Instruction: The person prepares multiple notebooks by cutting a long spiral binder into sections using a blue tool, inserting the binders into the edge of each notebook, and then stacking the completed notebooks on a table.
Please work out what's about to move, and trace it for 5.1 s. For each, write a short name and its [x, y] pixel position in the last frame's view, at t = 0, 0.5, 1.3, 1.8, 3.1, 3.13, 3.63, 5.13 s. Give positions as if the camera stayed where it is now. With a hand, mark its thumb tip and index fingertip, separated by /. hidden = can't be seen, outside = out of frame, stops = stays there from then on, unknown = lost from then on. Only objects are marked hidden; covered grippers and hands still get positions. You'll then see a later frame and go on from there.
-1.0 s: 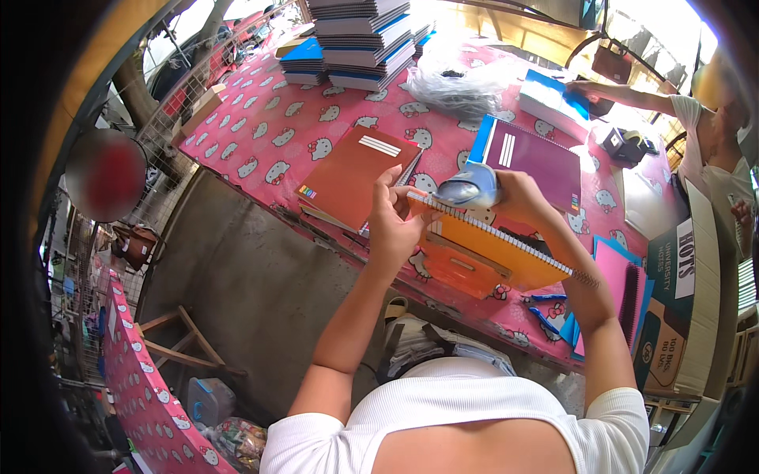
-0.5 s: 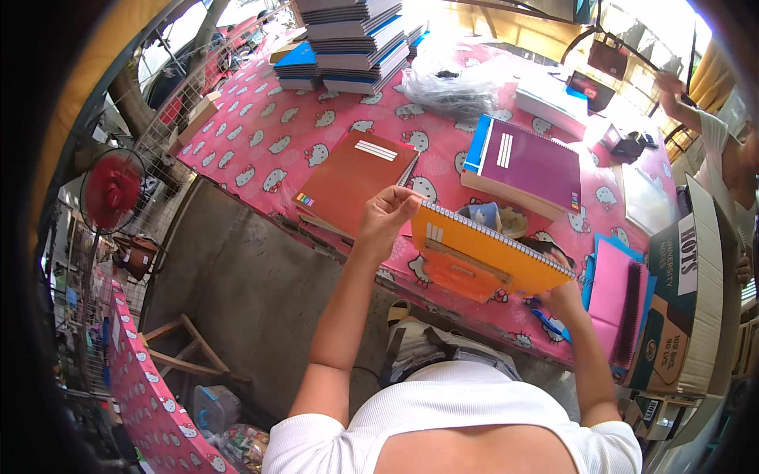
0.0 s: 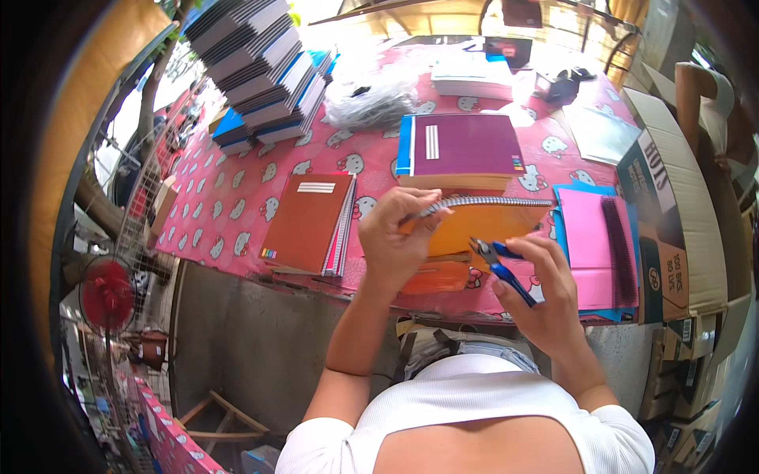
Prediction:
orange spiral notebook: [480, 225] [496, 232] [297, 217] [302, 222] stops
purple notebook: [465, 145] [465, 145] [465, 145] [465, 145] [447, 133] [444, 136] [429, 236] [416, 253]
blue-handled cutting pliers: [502, 265] [491, 272] hidden hidden [529, 278] stops
left hand: [435, 209]/[427, 201] [457, 229]/[455, 222] [262, 251]/[264, 244] [261, 256]/[266, 258] [403, 151]/[396, 140] [402, 154]/[396, 143] [365, 240]/[332, 214] [497, 250]/[486, 241]
right hand: [499, 285]/[512, 248] [499, 265]/[480, 262] [350, 160]/[353, 162] [344, 145]/[344, 167] [495, 161]/[500, 140] [496, 164]/[500, 143] [482, 254]/[485, 236] [520, 254]/[515, 242]

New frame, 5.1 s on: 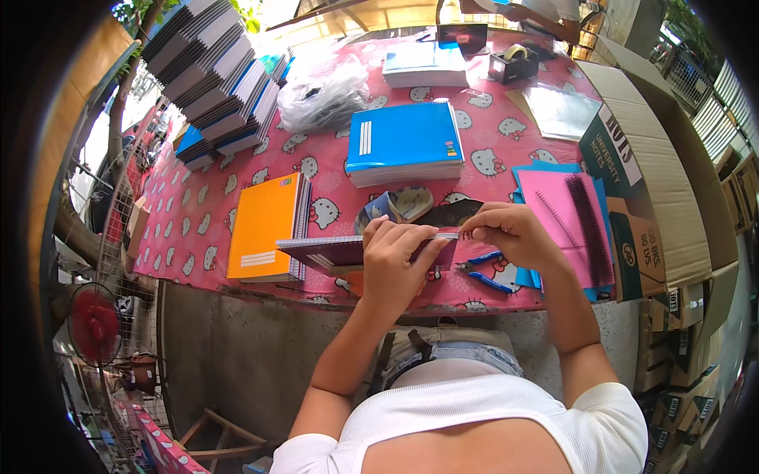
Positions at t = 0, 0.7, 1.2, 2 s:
purple notebook: [362, 251] [362, 256] [356, 256] [344, 251]
blue camouflage slipper: [395, 207] [395, 207] [388, 210] [437, 210]
black spiral binding coil: [463, 232] [443, 246] [394, 251] [391, 240]
left hand: [443, 240]/[432, 232] [437, 257]/[431, 242] [429, 258]/[413, 241] [411, 252]/[393, 236]
right hand: [470, 242]/[463, 230] [454, 246]/[456, 236] [417, 225]/[410, 203] [462, 221]/[444, 196]

